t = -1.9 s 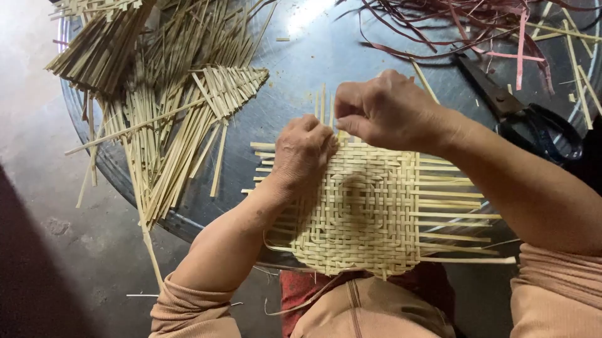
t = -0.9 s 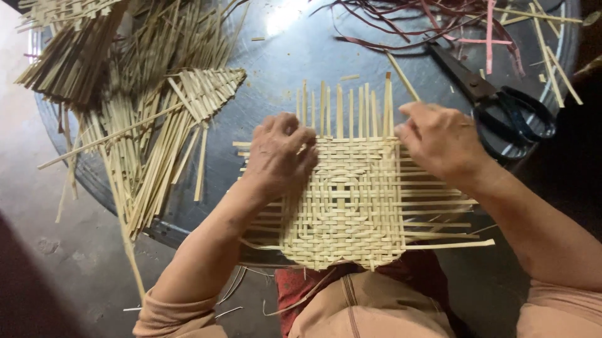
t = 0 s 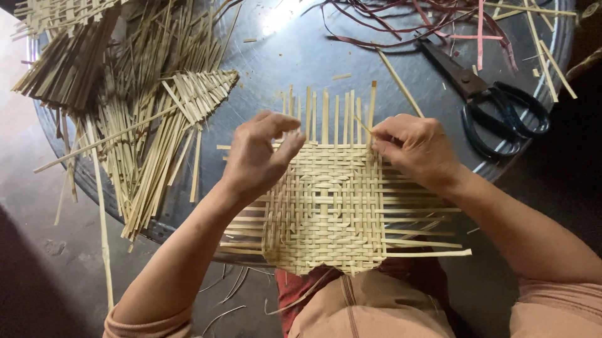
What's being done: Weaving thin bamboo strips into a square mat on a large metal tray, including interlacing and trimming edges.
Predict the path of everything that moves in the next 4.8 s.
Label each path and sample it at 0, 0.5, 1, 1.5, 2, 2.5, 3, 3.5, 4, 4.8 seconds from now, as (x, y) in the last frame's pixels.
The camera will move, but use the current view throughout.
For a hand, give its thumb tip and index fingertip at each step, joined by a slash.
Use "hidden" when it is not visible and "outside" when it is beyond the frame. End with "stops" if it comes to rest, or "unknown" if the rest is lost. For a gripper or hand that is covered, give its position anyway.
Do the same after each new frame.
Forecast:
square woven bamboo mat with loose ends: (325, 199) (328, 198) (329, 198) (329, 198) (320, 195) (326, 182) (324, 179) (319, 184) stops
left hand: (301, 136)/(299, 126) (343, 143)/(334, 154) (339, 140)/(328, 149) (338, 140)/(331, 149) (300, 92)/(297, 117) (361, 86)/(366, 65) (376, 87)/(376, 73) (365, 121)/(375, 118) (330, 117)/(344, 95) (340, 119)/(332, 96)
right hand: (376, 142)/(374, 144) (368, 146)/(372, 147) (372, 145)/(375, 147) (369, 145)/(367, 144) (382, 131)/(386, 141) (392, 119)/(391, 122) (381, 119)/(386, 118) (363, 138)/(372, 131) (359, 145)/(365, 131) (345, 135)/(353, 133)

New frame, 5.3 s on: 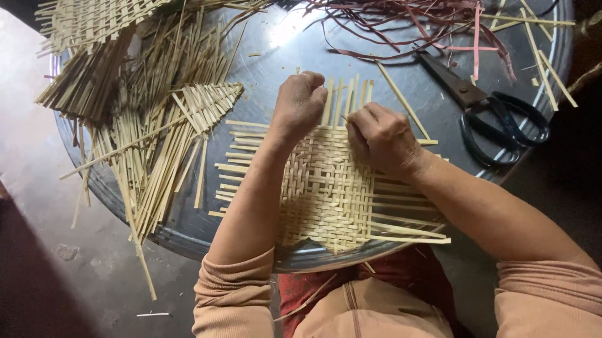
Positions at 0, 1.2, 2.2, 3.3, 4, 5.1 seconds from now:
left hand: (323, 88)/(323, 81) (346, 94)/(343, 83) (352, 90)/(339, 102) (346, 129)/(348, 127) (335, 113)/(341, 65) (316, 158)/(324, 140)
right hand: (351, 122)/(353, 125) (350, 122)/(350, 122) (356, 113)/(356, 117) (354, 135)/(350, 135) (350, 131)/(353, 140) (352, 156)/(354, 146)

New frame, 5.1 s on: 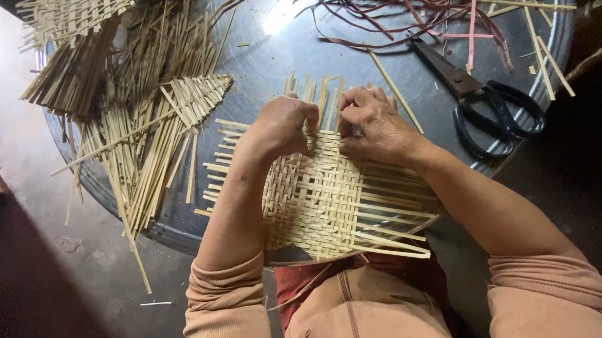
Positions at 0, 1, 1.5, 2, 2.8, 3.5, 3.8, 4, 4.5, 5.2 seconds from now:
thin tapered bamboo strip: (397, 92) (397, 92) (391, 84) (372, 97) (360, 68) (373, 65) (375, 66) (378, 65) (370, 80) (370, 80)
left hand: (307, 153)/(316, 134) (295, 138)/(305, 136) (291, 140)/(301, 128) (297, 115)/(295, 106) (199, 101)/(200, 102) (174, 134)/(175, 135) (181, 120)/(181, 119) (186, 95)/(182, 116) (178, 92)/(178, 101) (308, 184)/(314, 153)
right hand: (343, 150)/(345, 140) (350, 152)/(345, 137) (405, 107)/(405, 100) (419, 127)/(399, 123) (386, 88)/(385, 87) (398, 85)/(403, 77) (406, 73)/(409, 77) (407, 73)/(412, 74) (487, 26)/(482, 24) (533, 71)/(534, 72)

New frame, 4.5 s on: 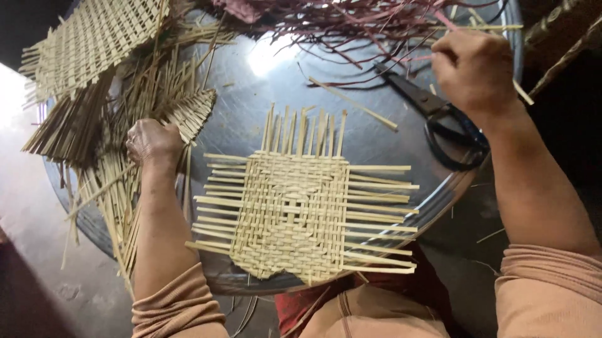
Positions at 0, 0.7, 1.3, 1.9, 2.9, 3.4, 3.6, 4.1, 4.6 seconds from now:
square woven bamboo mat with loose ends: (291, 210) (293, 208) (298, 187) (289, 190) stops
flat yellowish bamboo strip: (487, 64) (487, 64) (482, 63) (422, 88) (196, 51) (239, 50) (227, 39) (234, 51) (179, 26)
left hand: (167, 131)/(168, 139) (293, 208)/(296, 177) (305, 186)/(289, 167) (284, 126)/(287, 96) (155, 58)/(151, 48) (236, 100)/(229, 97) (266, 116)/(258, 99) (284, 109)/(277, 103) (197, 68)/(185, 43)
right hand: (437, 51)/(433, 50) (491, 85)/(493, 85) (501, 98)/(498, 90) (479, 133)/(467, 136) (236, 47)/(241, 56) (259, 28)/(266, 42) (248, 11)/(248, 27) (246, 24)/(248, 36) (234, 55)/(229, 37)

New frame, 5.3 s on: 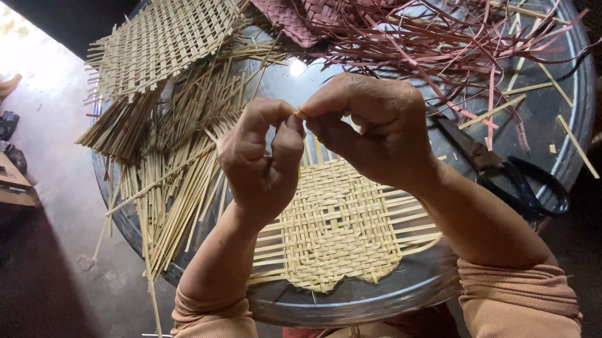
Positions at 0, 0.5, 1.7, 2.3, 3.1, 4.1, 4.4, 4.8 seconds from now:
flat yellowish bamboo strip: (299, 115) (314, 125) (314, 119) (305, 119) (266, 98) (277, 104) (244, 108) (234, 111)
left hand: (287, 122)/(293, 128) (301, 123)/(302, 119) (310, 120)/(305, 117) (290, 113)/(303, 115) (193, 86)/(211, 96) (252, 88)/(261, 81) (188, 80)/(208, 74) (161, 74)/(182, 67)
right hand: (309, 119)/(307, 115) (317, 128)/(316, 119) (319, 123)/(318, 117) (308, 124)/(309, 121) (314, 115)/(313, 117) (315, 120)/(311, 121) (297, 131)/(299, 134) (295, 132)/(294, 133)

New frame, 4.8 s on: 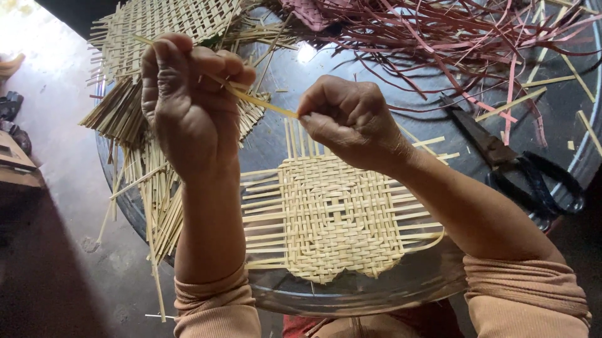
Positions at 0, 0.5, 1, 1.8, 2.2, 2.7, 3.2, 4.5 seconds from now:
flat yellowish bamboo strip: (241, 94) (260, 96) (275, 68) (317, 90) (328, 134) (326, 154) stops
left hand: (164, 51)/(186, 45) (128, 53)/(139, 36) (195, 46)/(159, 27) (307, 80)/(304, 75) (272, 117)/(270, 99) (305, 151)/(303, 136) (313, 135)/(308, 123) (311, 144)/(310, 133)
right hand: (303, 119)/(303, 120) (315, 107)/(314, 111) (326, 91)/(325, 94) (317, 92)/(317, 85) (341, 136)/(334, 146) (350, 146)/(328, 152) (346, 151)/(333, 150) (347, 150)/(327, 157)

